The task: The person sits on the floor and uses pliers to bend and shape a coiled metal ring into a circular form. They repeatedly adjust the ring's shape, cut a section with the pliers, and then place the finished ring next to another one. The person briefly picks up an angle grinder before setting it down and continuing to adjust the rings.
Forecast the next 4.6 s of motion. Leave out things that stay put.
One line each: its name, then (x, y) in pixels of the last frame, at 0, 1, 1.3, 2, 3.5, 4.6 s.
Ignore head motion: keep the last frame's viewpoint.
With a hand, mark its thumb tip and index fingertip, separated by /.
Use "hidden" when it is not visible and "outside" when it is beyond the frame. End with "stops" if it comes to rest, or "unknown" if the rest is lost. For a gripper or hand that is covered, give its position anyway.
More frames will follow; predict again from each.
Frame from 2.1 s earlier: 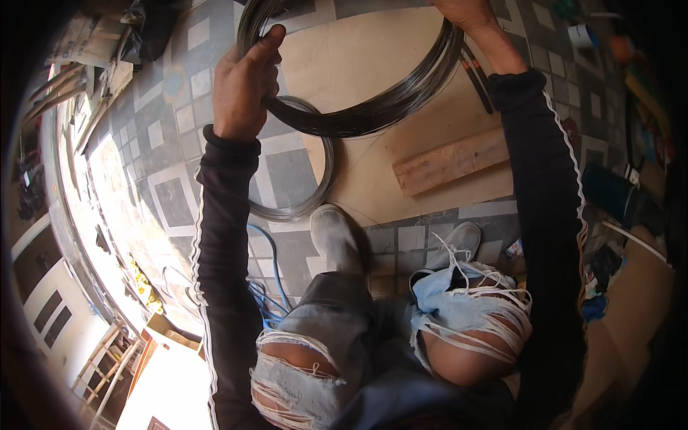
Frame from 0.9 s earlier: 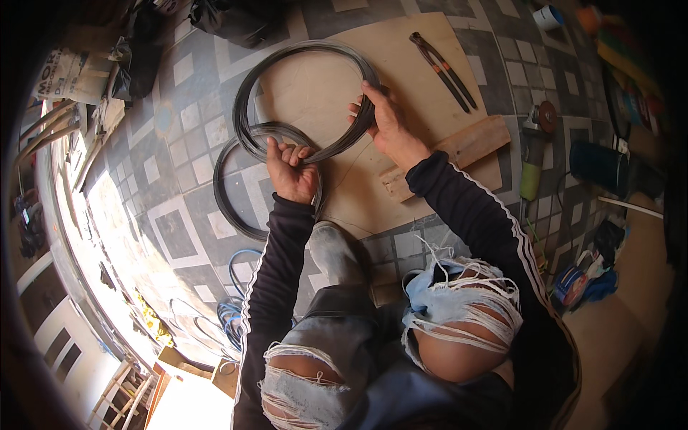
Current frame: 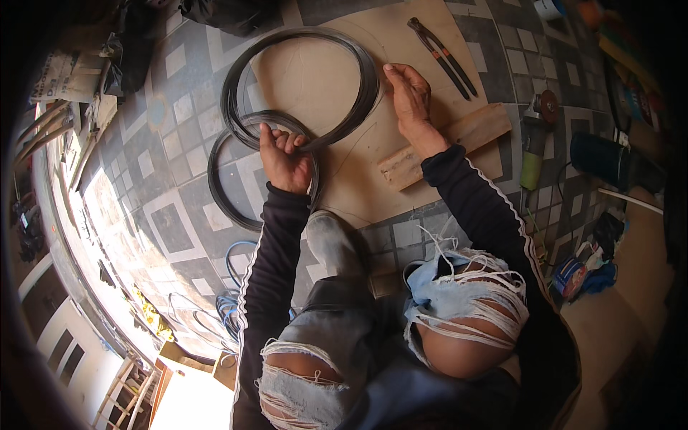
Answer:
coil of dark metal wire: (300, 89) (282, 72) (282, 42) (320, 60) (312, 72) (325, 96)
left hand: (258, 124)/(273, 134) (227, 88)/(234, 99) (183, 56)/(200, 51) (277, 53)/(260, 44) (295, 59)/(280, 63) (311, 62)/(291, 59)
right hand: (387, 66)/(384, 71) (324, 84)/(329, 72) (288, 14)/outside (318, 28)/(335, 10) (319, 39)/(317, 4) (320, 49)/(338, 22)

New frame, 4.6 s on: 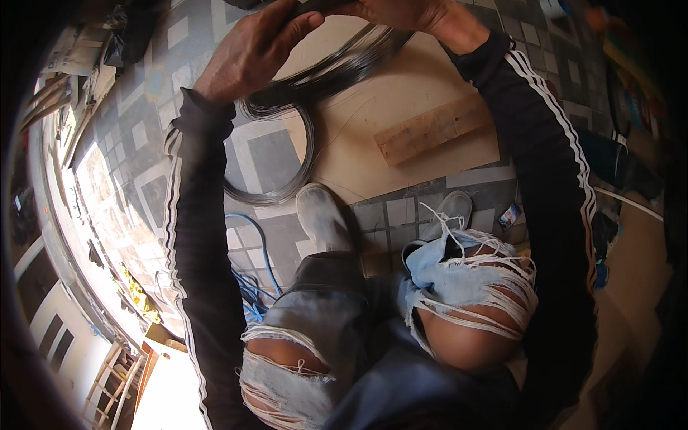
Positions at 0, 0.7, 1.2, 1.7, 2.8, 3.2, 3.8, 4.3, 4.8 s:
coil of dark metal wire: (328, 56) (316, 76) (330, 44) (331, 38) (348, 37) (349, 39) (358, 37) (348, 41) (345, 42)
thin tie wire strand: (346, 127) (340, 142) (467, 75) (456, 12) (353, 10) (354, 7) (349, 16) (348, 15) (346, 23)
left hand: (318, 20)/(297, 21) (308, 8)/(286, 18) (322, 21)/(303, 8) (324, 24)/(300, 23) (345, 26)/outside (339, 28)/outside (329, 29)/outside stops
right hand: (327, 12)/outside (341, 132)/(342, 132) (489, 53)/(475, 33) (466, 32)/(457, 19) (361, 20)/(369, 17) (361, 17)/(369, 16) (332, 22)/(319, 22) (348, 35)/(344, 32) (352, 36)/(345, 31)

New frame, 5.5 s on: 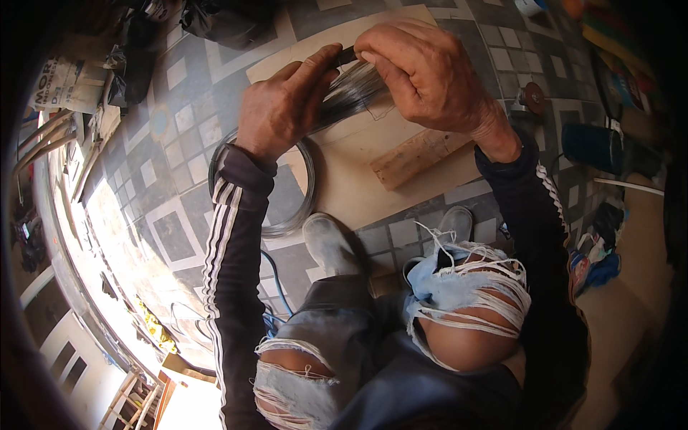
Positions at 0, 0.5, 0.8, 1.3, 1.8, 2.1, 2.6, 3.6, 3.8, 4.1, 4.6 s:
coil of dark metal wire: (344, 91) (358, 93) (359, 95) (374, 93) (358, 76) (353, 74) (362, 80) (336, 92) stops
thin tie wire strand: (368, 102) (376, 116) (349, 72) (372, 131) (351, 129) (346, 125) (356, 71) (340, 69) (340, 69) (342, 77) (332, 68)
left hand: (332, 81)/(338, 48) (344, 101)/(347, 70) (342, 103)/(347, 71) (350, 118)/(365, 84) (326, 85)/(329, 58) (319, 85)/(325, 53) (338, 82)/(350, 41) (326, 58)/(325, 66) (331, 57)/(333, 63) (321, 59)/(325, 64) (329, 58)/(332, 64)
right hand: (374, 55)/(369, 53) (346, 50)/(352, 49) (339, 49)/(347, 46) (359, 93)/(362, 94) (341, 90)/(339, 80) (341, 94)/(337, 92) (349, 73)/(357, 82) (358, 63)/(356, 65) (350, 66)/(351, 67) (354, 53)/(328, 73) (326, 80)/(332, 77)

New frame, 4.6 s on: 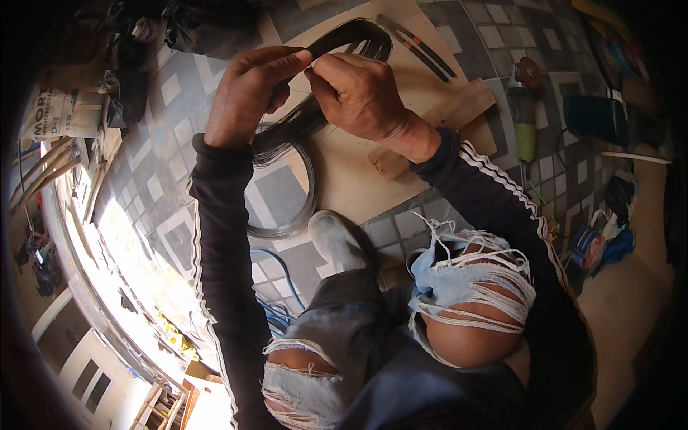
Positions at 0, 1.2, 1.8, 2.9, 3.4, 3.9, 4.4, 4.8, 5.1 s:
coil of dark metal wire: (317, 88) (318, 82) (316, 79) (298, 83) (301, 87) stops
pincer pliers with orange and black handles: (415, 46) (415, 46) (415, 46) (505, 130) (393, 101) (372, 114) stops
left hand: (303, 57)/(309, 63) (296, 53)/(293, 60) (285, 46)/(287, 55) (264, 56)/(278, 34) (284, 67)/(296, 43) stops
right hand: (305, 79)/(311, 75) (362, 54)/(368, 47) (451, 52)/(441, 46) (503, 165)/(486, 127) (454, 163)/(395, 106) (440, 165)/(372, 122) (430, 159)/(369, 121) (415, 158)/(377, 117) (416, 156)/(372, 113)

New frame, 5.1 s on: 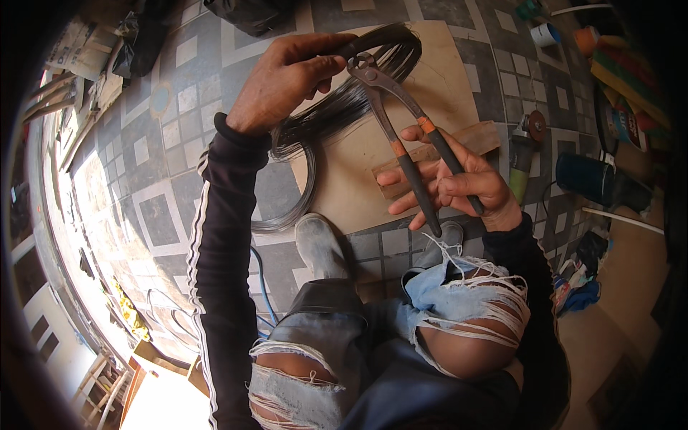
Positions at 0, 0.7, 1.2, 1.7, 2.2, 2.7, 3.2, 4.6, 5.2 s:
pincer pliers with orange and black handles: (409, 132) (406, 124) (393, 103) (410, 100) (395, 89) (408, 88) (418, 86) (419, 115) (404, 95)
left hand: (339, 61)/(352, 42) (345, 63)/(349, 39) (340, 57)/(345, 35) (348, 56)/(357, 34) (347, 53)/(354, 34) (358, 53)/(363, 33) (365, 55)/(371, 34) (363, 56)/(371, 34) (355, 55)/(362, 36)
right hand: (443, 183)/(405, 131) (425, 165)/(402, 129) (396, 145)/(403, 123) (430, 131)/(413, 109) (399, 122)/(410, 101) (410, 119)/(429, 106) (425, 120)/(433, 116) (435, 136)/(420, 157) (402, 135)/(407, 121)

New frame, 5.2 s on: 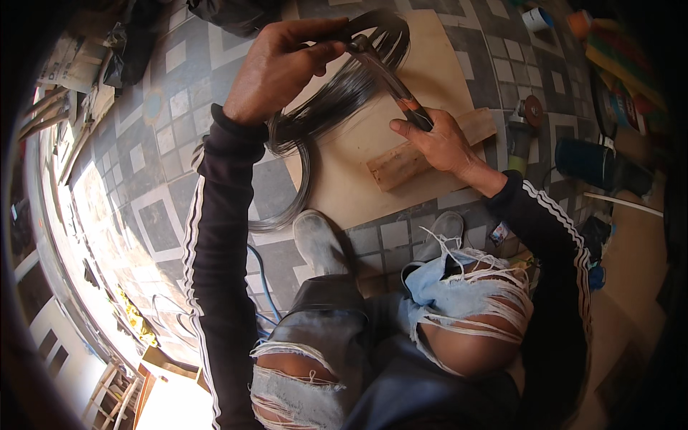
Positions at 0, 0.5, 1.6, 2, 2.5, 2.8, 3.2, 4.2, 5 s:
coil of dark metal wire: (338, 81) (330, 74) (323, 80) (317, 74) (312, 79) (304, 70) (291, 68) (316, 80) (324, 87)
pincer pliers with orange and black handles: (393, 86) (449, 88) hidden hidden (486, 92) stops
thin tie wire strand: hidden (363, 150) (363, 150) (363, 150) (363, 150) (424, 84) (434, 114) (330, 54) (316, 50)
left hand: (339, 48)/(345, 28) (308, 56)/(319, 16) (277, 74)/(266, 67) (286, 58)/(271, 72) (284, 59)/(266, 77) (267, 49)/(257, 66) (264, 48)/(255, 63) (291, 64)/(291, 87) (309, 87)/(315, 43)
right hand: (393, 126)/(399, 112) (449, 114)/(465, 111) (345, 37)/(356, 29) (352, 3)/outside (441, 78)/(444, 76) (431, 103)/(431, 101) (421, 83)/(422, 82) (334, 59)/(330, 62) (336, 62)/(316, 52)

